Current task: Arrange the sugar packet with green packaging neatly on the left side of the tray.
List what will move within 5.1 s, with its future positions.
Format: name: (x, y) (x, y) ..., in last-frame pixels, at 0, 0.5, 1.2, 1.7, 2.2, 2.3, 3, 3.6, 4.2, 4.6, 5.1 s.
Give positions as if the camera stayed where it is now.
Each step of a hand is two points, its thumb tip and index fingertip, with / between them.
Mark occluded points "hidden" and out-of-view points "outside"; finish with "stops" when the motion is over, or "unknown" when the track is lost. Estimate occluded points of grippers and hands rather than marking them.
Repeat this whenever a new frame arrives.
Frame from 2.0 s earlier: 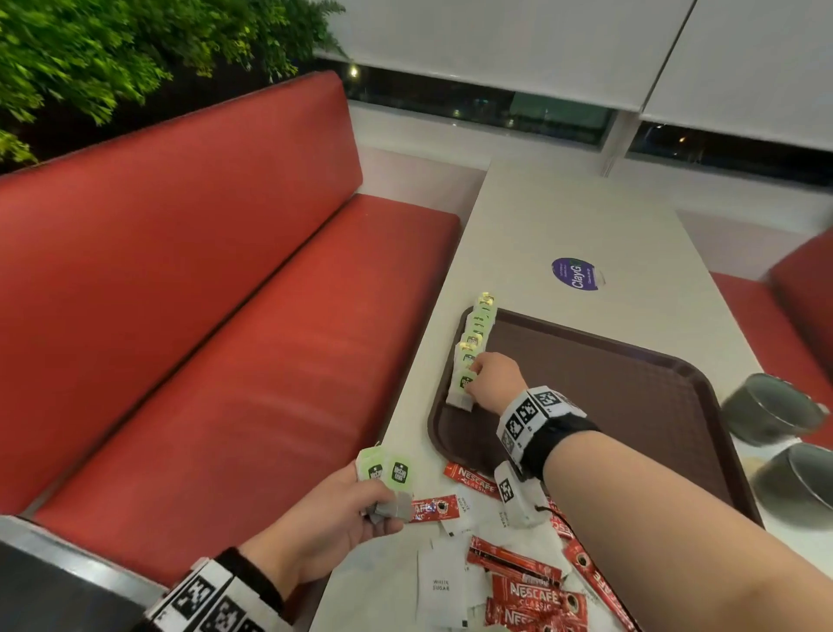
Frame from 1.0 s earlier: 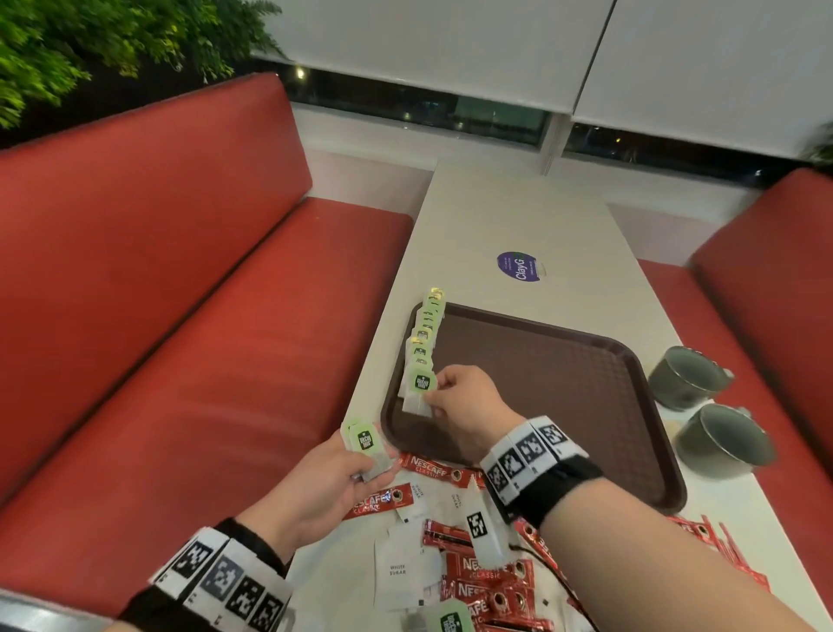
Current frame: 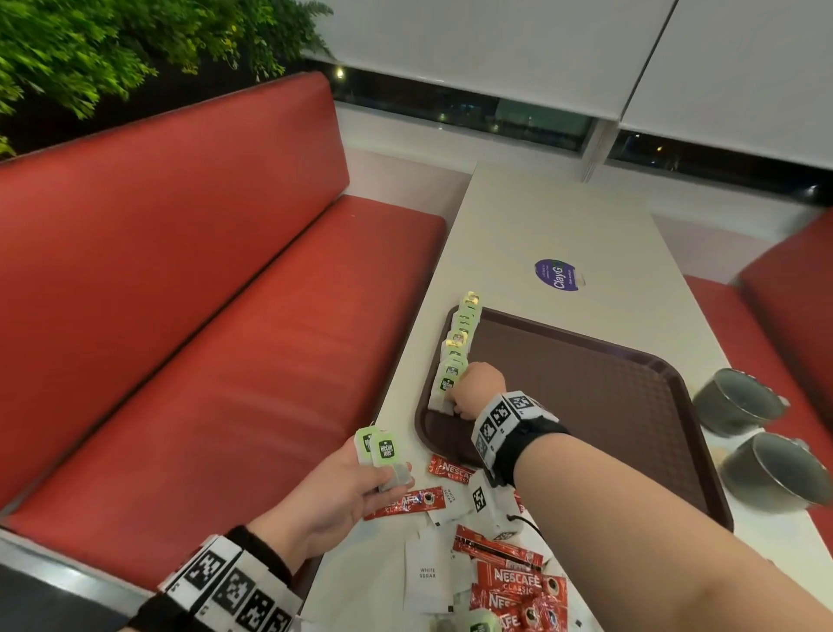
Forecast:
green-tagged tea bag: (387, 453) (416, 446) (446, 398) (443, 395) (448, 395) (448, 395) hidden hidden hidden hidden hidden
small bunch of green-tagged tea bags: (371, 447) (389, 439) (377, 450) (371, 451) (406, 437) (412, 437) (444, 407) (450, 409) stops
bunch of green-tagged tea bags: hidden hidden hidden hidden hidden hidden hidden hidden outside outside (643, 573)
left hand: (396, 472)/(399, 437) (418, 461)/(425, 427) (388, 465)/(393, 439) (385, 459)/(392, 443) (423, 455)/(432, 432) (428, 455)/(434, 430) (381, 459)/(379, 450) (437, 507)/(433, 490) outside/(614, 619) outside/(736, 617) (680, 605)/(678, 584)
right hand: (452, 386)/(455, 389) (423, 444)/(429, 444) (451, 412)/(454, 407) (444, 408)/(451, 400) (410, 441)/(416, 444) (415, 445)/(427, 449) (450, 411)/(452, 406) (685, 488)/(682, 482) outside outside (731, 626)/(717, 579)

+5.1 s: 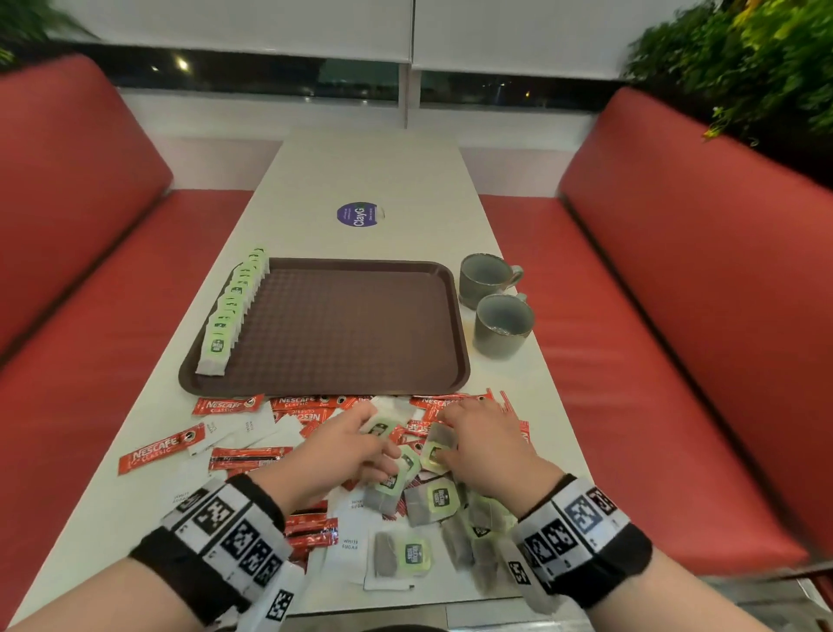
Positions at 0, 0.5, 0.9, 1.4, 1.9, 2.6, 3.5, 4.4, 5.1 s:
bunch of green-tagged tea bags: (380, 431) (360, 426) (373, 425) (375, 412) (341, 424) (382, 460) (325, 436) (352, 433) (247, 395)
green-tagged tea bag: (388, 485) (388, 485) (388, 485) (388, 485) (388, 485) hidden (384, 485) (375, 465) (241, 411)
left hand: (384, 441)/(391, 427) (378, 432)/(378, 424) (389, 429)/(390, 430) (406, 423)/(405, 414) (357, 438)/(370, 442) (413, 506)/(408, 481) (347, 448)/(348, 452) (376, 466)/(380, 458) (263, 408)/(274, 410)
right hand: (437, 444)/(437, 416) (458, 437)/(444, 439) (458, 448)/(442, 448) (410, 414)/(419, 417) (434, 514)/(443, 489) (402, 471)/(391, 479) (399, 463)/(400, 452) (382, 432)/(380, 443) (257, 420)/(267, 412)

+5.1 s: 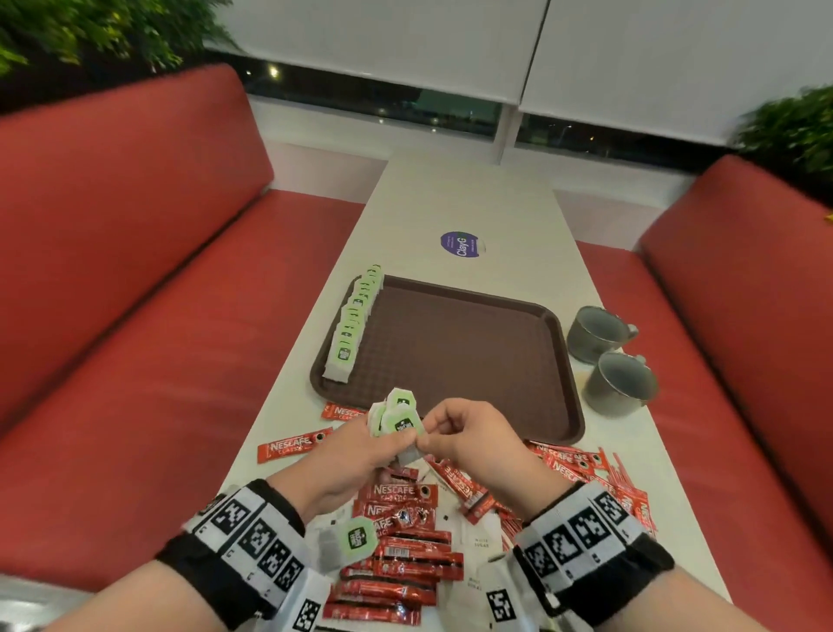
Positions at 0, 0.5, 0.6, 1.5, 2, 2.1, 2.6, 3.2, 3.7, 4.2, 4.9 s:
bunch of green-tagged tea bags: (391, 412) (300, 388) (295, 389) (249, 394) (255, 396) (259, 395) (302, 376) (286, 368) (270, 369) (288, 349) (312, 340)
green-tagged tea bag: (405, 431) (319, 406) (317, 409) (337, 372) (334, 367) (335, 366) (319, 336) stops
green-tagged tea bag: hidden hidden hidden (247, 373) (254, 377) (258, 376) (312, 357) (395, 275) (395, 276) (377, 256) (377, 256)
green-tagged tea bag: hidden hidden hidden hidden hidden hidden hidden hidden hidden (290, 338) (335, 336)
left hand: (420, 431)/(425, 434) (325, 390)/(337, 398) (315, 381)/(330, 398) (269, 381)/(282, 389) (274, 387)/(286, 394) (279, 387)/(290, 391) (328, 376)/(336, 376) (295, 373)/(304, 360) (284, 372)/(286, 359) (302, 348)/(309, 342) (335, 340)/(346, 330)
right hand: (414, 442)/(420, 436) (339, 410)/(325, 409) (337, 410)/(325, 412) (343, 380)/(346, 377) (349, 364)/(357, 352) (354, 359)/(358, 351) (319, 365)/(328, 365) (402, 281)/(402, 277) (407, 279)/(412, 270) (340, 283)/(338, 282) (341, 339)/(341, 340)

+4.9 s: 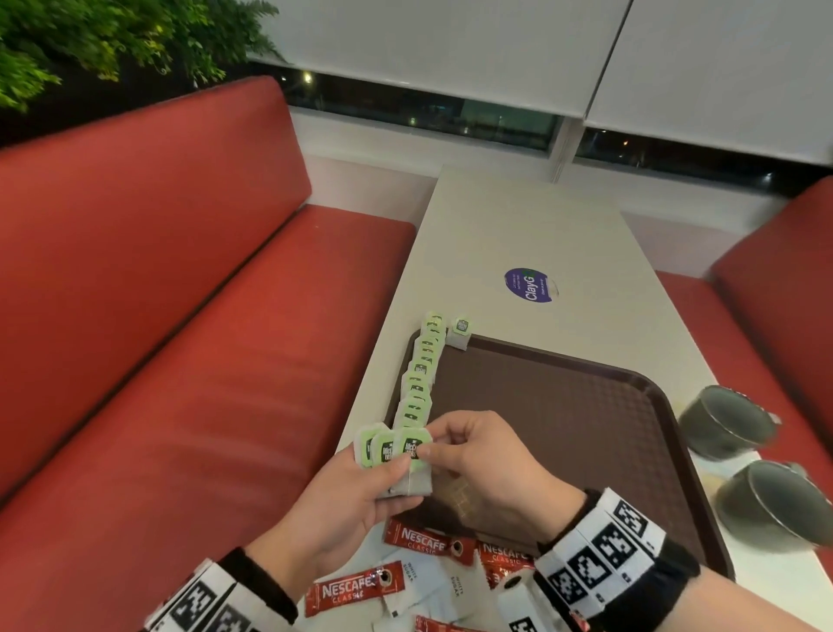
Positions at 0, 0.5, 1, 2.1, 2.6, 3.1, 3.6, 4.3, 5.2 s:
bunch of green-tagged tea bags: (380, 452) (337, 460) (311, 473) (364, 463) (348, 460) (311, 473) (316, 480) (393, 483) (454, 353)
green-tagged tea bag: (414, 456) (463, 330) (458, 336) (454, 336) (454, 336) hidden hidden hidden hidden
green-tagged tea bag: hidden hidden (310, 466) (383, 472) (416, 400) (454, 338) (453, 343) (454, 348) hidden
left hand: (411, 457)/(422, 435) (355, 456)/(365, 454) (325, 467)/(334, 459) (396, 472)/(410, 449) (377, 452)/(391, 455) (335, 467)/(340, 461) (338, 475)/(342, 465) (417, 506)/(429, 473) (310, 513)/(300, 508)
right hand: (415, 450)/(415, 449) (478, 335)/(475, 329) (475, 336)/(468, 332) (394, 464)/(397, 466) (433, 397)/(435, 401) (472, 339)/(467, 340) (477, 339)/(475, 336) (394, 487)/(401, 490) (469, 350)/(469, 346)

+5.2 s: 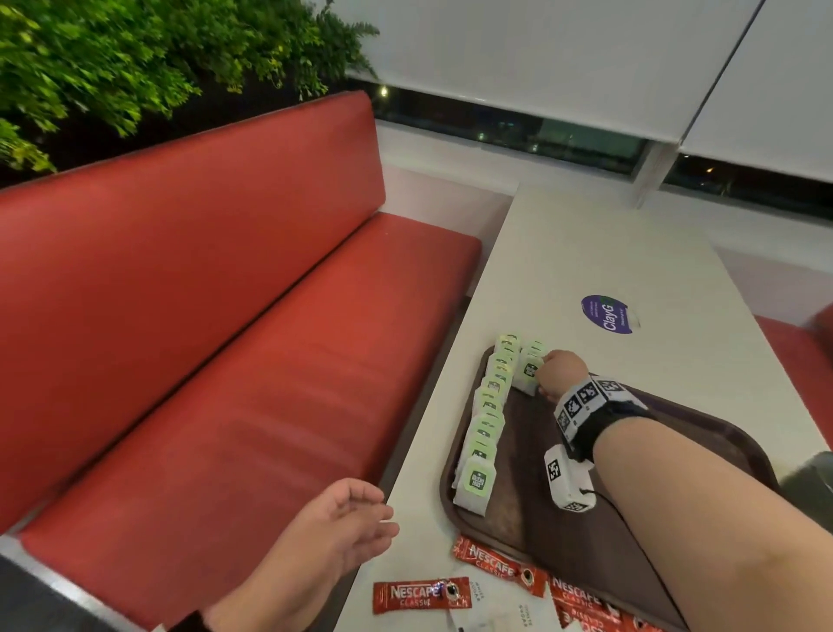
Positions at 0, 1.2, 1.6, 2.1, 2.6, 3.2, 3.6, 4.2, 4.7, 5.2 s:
left hand: (391, 511)/(382, 505) outside outside outside outside outside outside outside outside outside
right hand: (544, 374)/(543, 369) outside outside outside outside outside outside outside outside outside

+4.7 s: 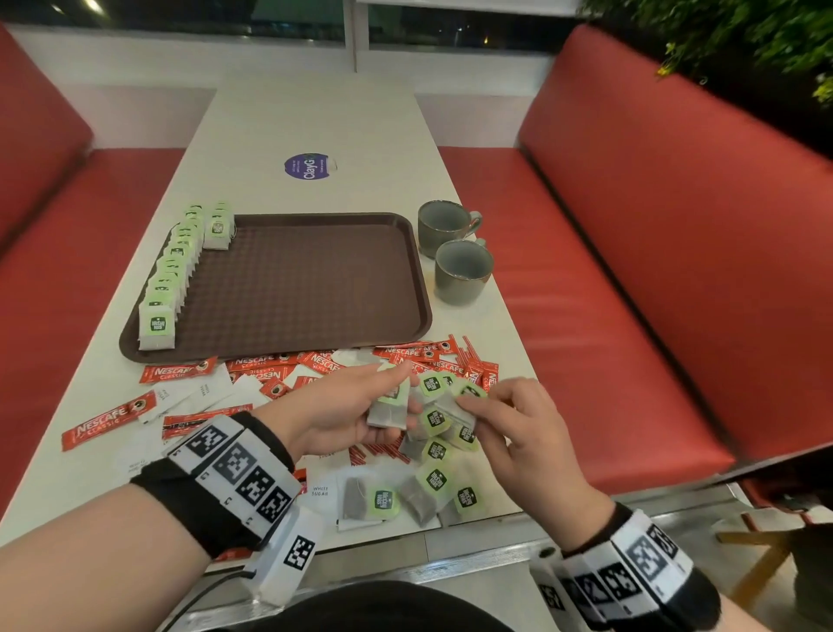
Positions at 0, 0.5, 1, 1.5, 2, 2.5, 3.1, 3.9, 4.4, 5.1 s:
stack of green-tagged tea bags: (389, 397) (361, 390) (364, 396) (363, 398) (359, 400) (392, 400) (371, 403) (325, 397) (180, 361) (83, 363)
green-tagged tea bag: (426, 490) (422, 487) (428, 468) (421, 463) (423, 450) (405, 418) hidden hidden hidden hidden
green-tagged tea bag: hidden hidden hidden hidden hidden hidden (464, 477) (376, 418) (216, 368) (208, 230)
left hand: (415, 362)/(423, 384) (380, 372)/(397, 379) (389, 395)/(396, 395) (387, 395)/(394, 397) (384, 396)/(387, 394) (415, 383)/(421, 400) (389, 403)/(388, 396) (343, 392)/(354, 379) (203, 355)/(213, 340) (92, 371)/(106, 344)
right hand: (478, 413)/(463, 396) (415, 500)/(417, 476) (452, 500)/(452, 496) (427, 493)/(433, 491) (429, 475)/(435, 479) (410, 426)/(403, 405) (468, 478)/(468, 445) (382, 406)/(362, 378) (209, 354)/(211, 336) (216, 236)/(211, 229)

